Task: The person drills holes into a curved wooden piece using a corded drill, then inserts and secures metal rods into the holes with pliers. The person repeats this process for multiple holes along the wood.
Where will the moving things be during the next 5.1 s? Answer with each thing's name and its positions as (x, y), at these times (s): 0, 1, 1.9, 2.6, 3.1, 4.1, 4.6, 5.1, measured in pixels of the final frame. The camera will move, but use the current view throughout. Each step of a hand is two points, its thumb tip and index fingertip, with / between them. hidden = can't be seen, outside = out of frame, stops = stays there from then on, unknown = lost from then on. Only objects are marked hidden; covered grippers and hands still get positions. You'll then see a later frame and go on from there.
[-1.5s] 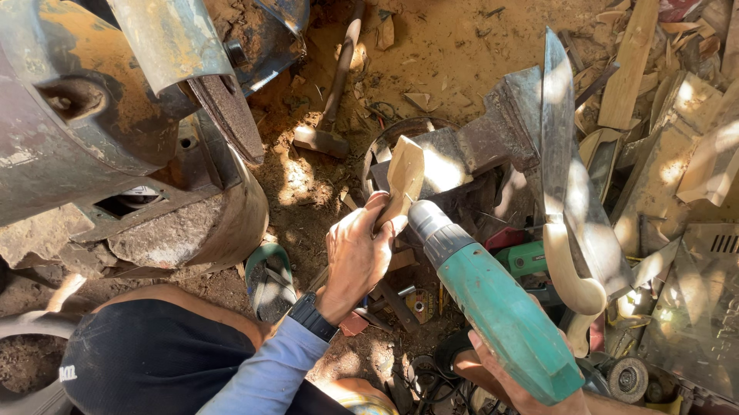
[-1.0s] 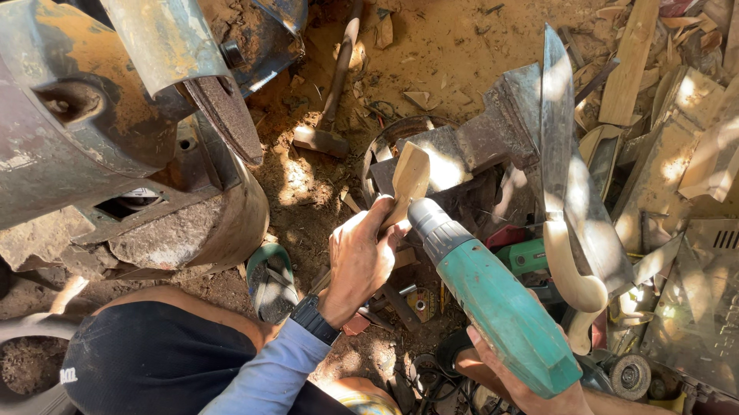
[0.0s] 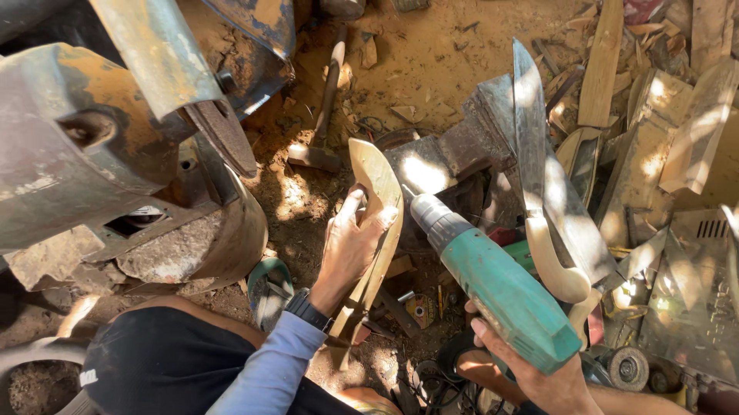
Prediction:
green corded drill: (503, 290) (496, 296) (483, 304) (500, 305) (493, 303) (499, 292) (497, 299) (494, 299)
curved wooden sheath: (380, 236) (386, 207) (394, 212) (394, 219) (395, 208) (394, 220) stops
left hand: (384, 221)/(367, 195) (397, 222)/(379, 181) (402, 234)/(383, 208) (400, 228)/(382, 187) (403, 233)/(389, 199) (400, 233)/(378, 188) (393, 237)/(374, 195) (393, 244)/(380, 199)
right hand: (485, 346)/(473, 328) (481, 349)/(470, 332) (469, 346)/(470, 317) (474, 334)/(483, 297) (477, 333)/(483, 294) (474, 329)/(475, 305) (497, 347)/(476, 328) (488, 344)/(475, 321)

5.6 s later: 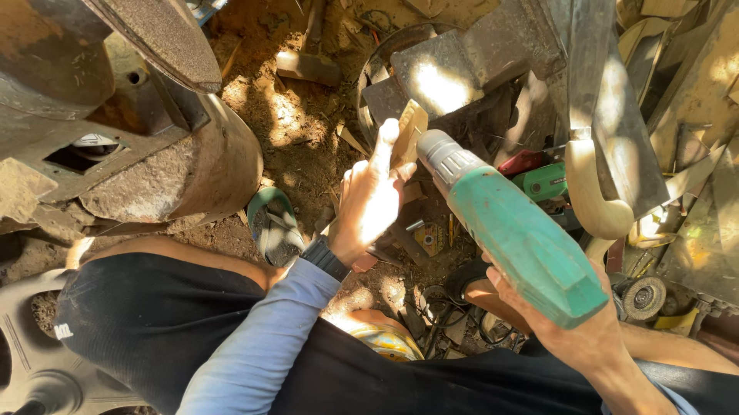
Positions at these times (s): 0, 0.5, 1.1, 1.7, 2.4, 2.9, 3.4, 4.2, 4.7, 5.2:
green corded drill: (515, 235) (562, 191) (556, 208) (533, 219) (532, 219) (523, 213) (510, 204) (597, 195) (607, 178) (579, 172)
curved wooden sheath: (406, 141) (380, 187) (390, 193) (397, 184) (401, 179) (402, 181) (398, 179) (405, 150) (398, 147) (418, 128)
left hand: (407, 166)/(387, 108) (379, 121)/(348, 98) (403, 156)/(380, 124) (407, 146)/(384, 125) (408, 150)/(390, 129) (408, 152)/(394, 136) (404, 154)/(392, 139) (403, 173)/(406, 148) (407, 189)/(409, 174) (420, 189)/(417, 140)
right hand: (497, 294)/(495, 264) (526, 229)/(534, 175) (529, 242)/(527, 199) (509, 257)/(507, 227) (507, 256)/(506, 226) (498, 248)/(501, 233) (486, 241)/(485, 217) (554, 242)/(567, 182) (559, 218)/(573, 161) (535, 212)/(541, 163)

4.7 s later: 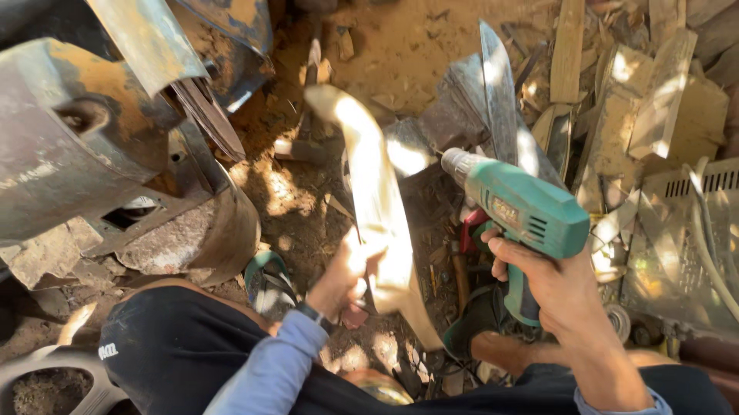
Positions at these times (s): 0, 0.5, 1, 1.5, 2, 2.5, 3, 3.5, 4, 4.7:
green corded drill: (523, 211) (507, 209) (483, 203) (628, 36) (495, 250) (459, 269) (447, 282) (487, 278) (492, 249) (466, 249)
curved wooden sheath: (378, 205) (392, 189) (380, 194) (377, 199) (364, 181) (368, 183) (376, 173) (403, 177) (373, 181) (374, 182)
left hand: (387, 239)/(388, 227) (398, 236)/(392, 199) (364, 255)/(359, 237) (358, 248)/(346, 221) (340, 249)/(324, 216) (340, 246)/(332, 220) (338, 244)/(326, 220) (337, 257)/(346, 242) (347, 263)/(345, 241) (360, 245)/(353, 234)
right hand: (498, 241)/(500, 201) (483, 240)/(481, 205) (465, 244)/(458, 201) (575, 187)/(588, 142) (484, 295)/(484, 258) (447, 305)/(444, 270) (443, 320)/(437, 288) (474, 314)/(470, 286) (474, 283)/(470, 254) (452, 286)/(449, 258)

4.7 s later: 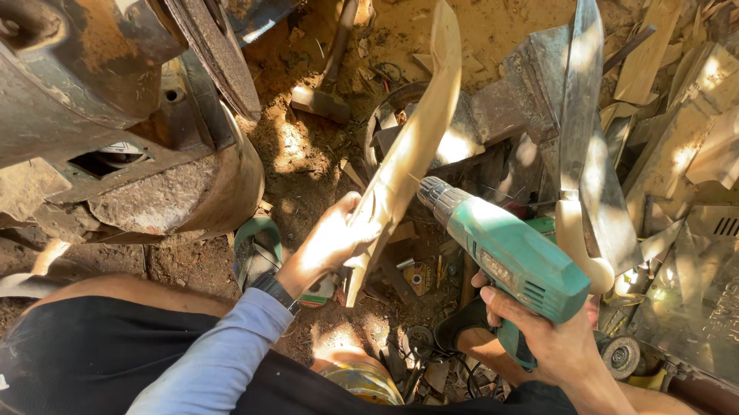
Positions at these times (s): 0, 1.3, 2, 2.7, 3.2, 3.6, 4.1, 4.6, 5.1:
green corded drill: (512, 257) (597, 185) (604, 162) (571, 184) (568, 183) (579, 188) (568, 185) (550, 181) (531, 174)
curved wooden sheath: (410, 159) (427, 179) (453, 169) (463, 157) (462, 152) (466, 151) (468, 149) (468, 149) (461, 137)
left hand: (384, 227)/(376, 212) (427, 187)/(418, 185) (444, 191)/(434, 187) (461, 200)/(432, 176) (456, 197)/(435, 175) (458, 200)/(446, 181) (455, 197)/(444, 176) (459, 195)/(444, 177) (450, 190)/(441, 177)
right hand: (488, 295)/(488, 263) (568, 226)/(556, 180) (574, 207)/(563, 172) (543, 230)/(539, 215) (549, 233)/(541, 210) (551, 239)/(535, 205) (535, 236)/(535, 214) (524, 232)/(521, 215) (508, 223)/(514, 211)

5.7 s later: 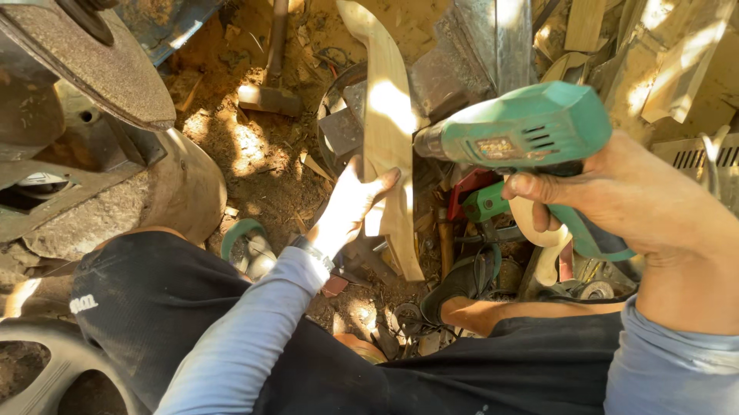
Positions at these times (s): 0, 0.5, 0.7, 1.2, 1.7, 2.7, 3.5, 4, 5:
green corded drill: (525, 134) (510, 146) (508, 143) (485, 147) (470, 146) (467, 155) (504, 134) (486, 159) (485, 162)
curved wooden sheath: (389, 133) (386, 127) (385, 124) (394, 113) (382, 116) (391, 117) (379, 113) stops
left hand: (398, 176)/(363, 153) (390, 179)/(374, 154) (389, 178)/(377, 155) (391, 179)/(383, 153) (388, 179)/(385, 173) (394, 179)/(385, 158) (382, 203)/(367, 183) (371, 187)/(357, 172) (375, 184)/(345, 164)
right hand: (509, 183)/(496, 147) (500, 194)/(487, 170) (495, 194)/(481, 173) (465, 195)/(481, 170) (453, 193)/(471, 154) (457, 206)/(484, 196) (487, 197)/(474, 149) (476, 212)/(485, 191) (480, 215)/(491, 200)

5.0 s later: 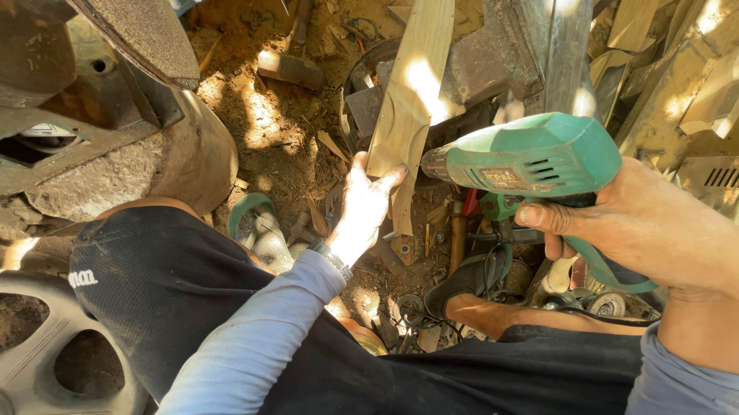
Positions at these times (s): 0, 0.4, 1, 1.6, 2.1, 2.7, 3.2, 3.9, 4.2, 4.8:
green corded drill: (531, 161) (530, 161) (515, 149) (508, 158) (511, 161) (506, 159) (494, 164) (582, 120) (539, 162) (496, 178)
left hand: (403, 171)/(372, 148) (403, 172)/(366, 152) (406, 169)/(384, 150) (405, 169)/(389, 155) (405, 162)/(389, 154) (406, 162)/(391, 154) (404, 162)/(388, 162) (404, 170)/(377, 157) (415, 182)/(369, 158) (411, 192)/(407, 208)
right hand: (520, 215)/(530, 201) (517, 213)/(528, 200) (496, 203)/(517, 200) (484, 209)/(497, 189) (485, 211)/(494, 182) (485, 213)/(498, 168) (481, 219)/(505, 172) (562, 180)/(570, 157) (534, 212)/(530, 191) (484, 229)/(492, 199)

